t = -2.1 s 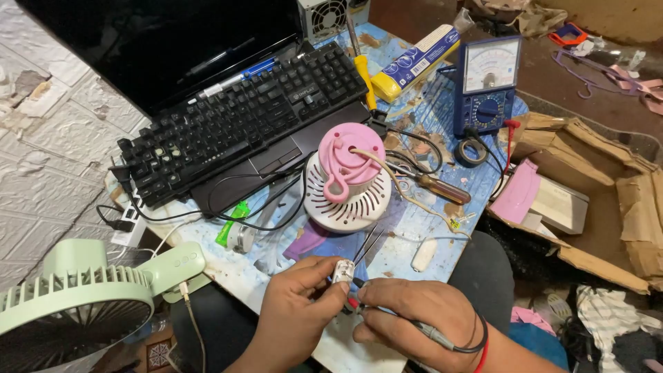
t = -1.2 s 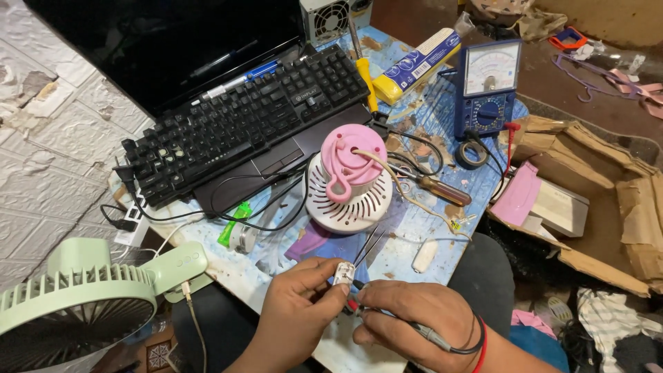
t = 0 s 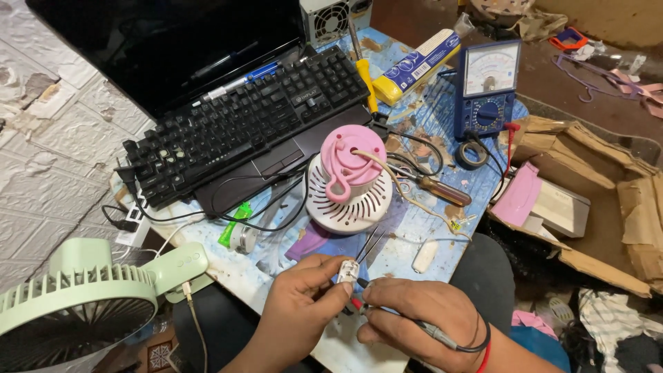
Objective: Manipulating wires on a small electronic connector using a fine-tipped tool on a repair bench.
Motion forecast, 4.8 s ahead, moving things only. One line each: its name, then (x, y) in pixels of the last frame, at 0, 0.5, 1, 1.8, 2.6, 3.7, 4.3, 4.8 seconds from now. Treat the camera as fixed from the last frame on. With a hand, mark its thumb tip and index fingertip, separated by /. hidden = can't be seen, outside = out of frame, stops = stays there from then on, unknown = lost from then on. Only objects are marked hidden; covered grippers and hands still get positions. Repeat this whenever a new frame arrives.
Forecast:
left hand: (349, 285)/(358, 284) (349, 285)/(357, 286) (351, 282)/(363, 269) (349, 283)/(360, 268) (349, 284)/(361, 270) (349, 272)/(360, 259) (358, 271)/(367, 253) (359, 271)/(370, 254)
right hand: (378, 340)/(367, 313) (369, 343)/(368, 313) (371, 343)/(365, 310) (368, 345)/(364, 311) (364, 347)/(365, 313) (373, 316)/(353, 300) (391, 332)/(373, 308) (391, 332)/(372, 305)

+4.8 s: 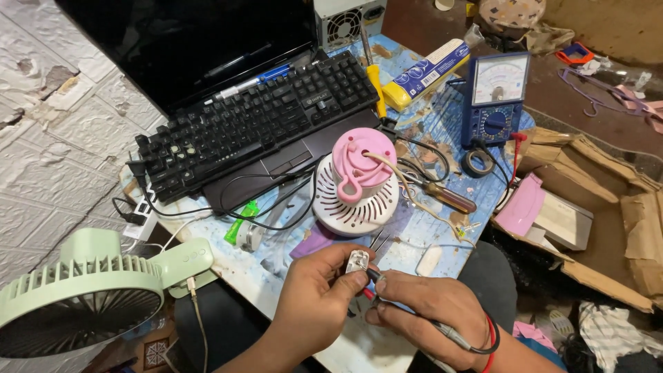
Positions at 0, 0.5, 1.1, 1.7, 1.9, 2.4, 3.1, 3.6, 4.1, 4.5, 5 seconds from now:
small white plastic switch connector: (357, 264) (356, 264) (353, 267) (358, 262) (358, 262) (349, 260) stops
pair of red and black multimeter probes: (417, 319) (419, 320) (412, 323) (416, 323) (417, 323) (403, 316) (392, 311) (395, 311) (395, 313) stops
left hand: (364, 272)/(375, 256) (360, 274)/(375, 257) (358, 278)/(371, 262) (361, 275)/(374, 254) (363, 273)/(377, 255) (353, 269)/(362, 246) (347, 265)/(360, 245) (348, 266)/(362, 246) (349, 266)/(362, 246) (350, 268)/(362, 248) (347, 266)/(362, 252)
right hand: (396, 334)/(378, 306) (388, 331)/(376, 309) (391, 323)/(370, 300) (400, 333)/(372, 313) (406, 332)/(374, 315) (381, 319)/(360, 300) (371, 304)/(351, 285) (375, 305)/(355, 284) (376, 303)/(357, 283) (378, 313)/(359, 293) (368, 307)/(353, 288)

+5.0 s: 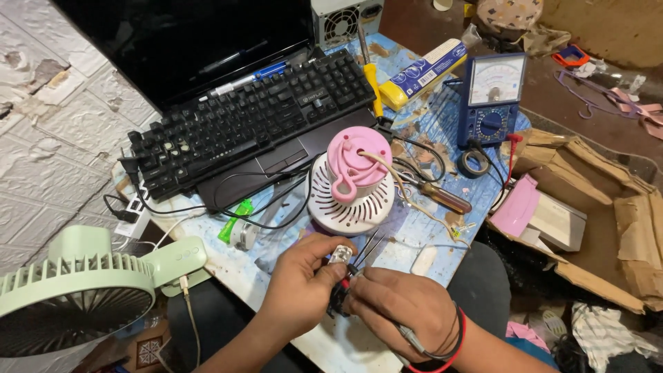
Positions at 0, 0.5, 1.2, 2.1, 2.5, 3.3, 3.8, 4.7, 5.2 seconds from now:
small white plastic switch connector: (341, 256) (344, 253) (346, 257) (346, 256) (355, 269) (360, 278) (355, 292) stops
pair of red and black multimeter probes: (387, 316) (394, 312) (407, 301) (421, 307) (442, 291) (437, 294) (440, 285) (423, 324) (423, 316)
left hand: (342, 266)/(357, 251) (348, 262)/(358, 239) (347, 266)/(362, 237) (348, 264)/(352, 241) (340, 281)/(342, 278) (344, 290)/(348, 288) (349, 297)/(348, 269) (353, 290)/(366, 261) (353, 288)/(368, 260)
right hand: (362, 307)/(347, 287) (371, 319)/(354, 293) (360, 308)/(369, 281) (368, 317)/(376, 291) (404, 314)/(410, 290) (395, 319)/(403, 295) (408, 306)/(408, 287) (383, 344)/(382, 318) (374, 328)/(376, 311)

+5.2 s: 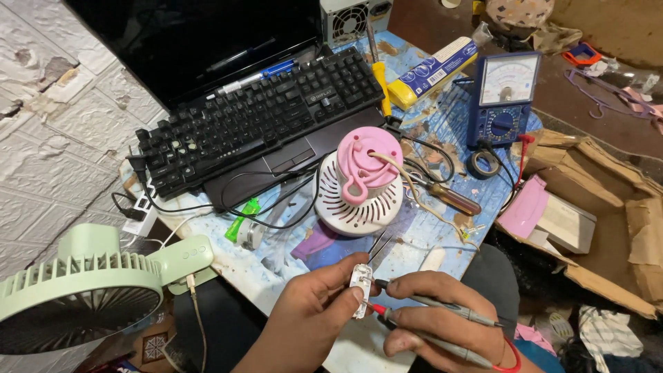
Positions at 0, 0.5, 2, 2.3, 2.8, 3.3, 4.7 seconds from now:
pair of red and black multimeter probes: (435, 320) (432, 324) (429, 335) (427, 333) (427, 329) (430, 332) (429, 334)
left hand: (362, 289)/(377, 261) (361, 292)/(371, 260) (363, 292)/(373, 274) (358, 295)/(371, 276) (361, 289)/(369, 270) (361, 290)/(373, 267) (365, 292)/(381, 276)
right hand: (385, 331)/(387, 315) (382, 336)/(382, 318) (393, 342)/(375, 332) (375, 351)/(373, 328) (374, 346)/(373, 318) stops

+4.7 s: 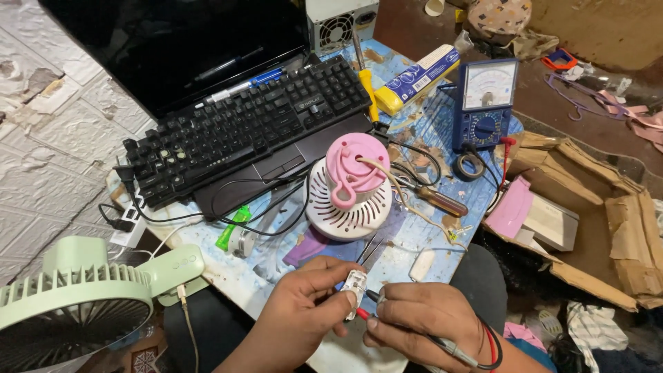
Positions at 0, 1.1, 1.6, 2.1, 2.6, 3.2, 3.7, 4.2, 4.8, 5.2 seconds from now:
small white plastic switch connector: (354, 290) (356, 289) (355, 287) (355, 285) (355, 282) (334, 272) (345, 280) (349, 281) (353, 282) (349, 279)
pair of red and black multimeter probes: (420, 334) (422, 334) (423, 334) (418, 333) (418, 326) (437, 295) (417, 301) (416, 310) (409, 322) (416, 312)
left hand: (357, 295)/(372, 278) (358, 293)/(372, 274) (358, 294)/(367, 269) (358, 292)/(373, 275) (355, 289)/(365, 263) (330, 270)/(341, 246) (337, 284)/(351, 251) (339, 283)/(356, 253) (343, 280)/(360, 259) (339, 280)/(353, 250)
right hand: (370, 345)/(369, 322) (371, 337)/(373, 323) (372, 336)/(371, 322) (374, 331)/(369, 321) (374, 331)/(369, 311) (394, 310)/(389, 289) (375, 314)/(371, 290) (369, 318)/(363, 295) (361, 323)/(359, 301) (376, 314)/(373, 295)

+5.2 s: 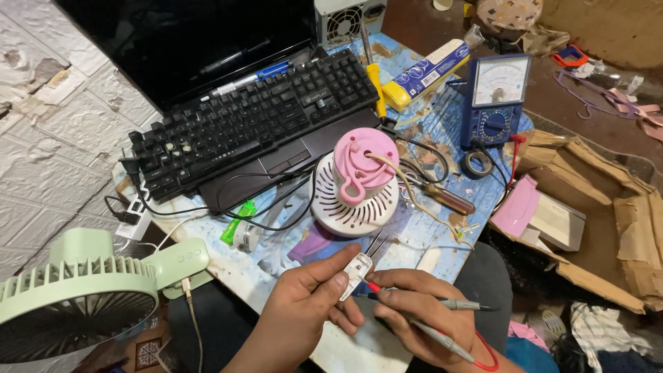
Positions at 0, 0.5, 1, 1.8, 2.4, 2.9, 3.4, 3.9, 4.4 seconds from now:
pair of red and black multimeter probes: (425, 311) (426, 316) (431, 299) (434, 313) (437, 307) (436, 313) (425, 300) (449, 271) (417, 259)
left hand: (346, 277)/(360, 247) (358, 285)/(369, 253) (355, 281)/(369, 253) (358, 285)/(374, 257) (356, 281)/(370, 253) (358, 283)/(372, 254) (356, 274)/(367, 249) (345, 277)/(355, 255) (347, 288)/(348, 262)
right hand: (383, 312)/(381, 293) (380, 316)/(383, 292) (390, 303)/(384, 296) (392, 320)/(387, 302) (397, 311)/(392, 299) (390, 317)/(385, 304) (382, 301)/(377, 290) (413, 273)/(412, 263) (398, 274)/(423, 226)

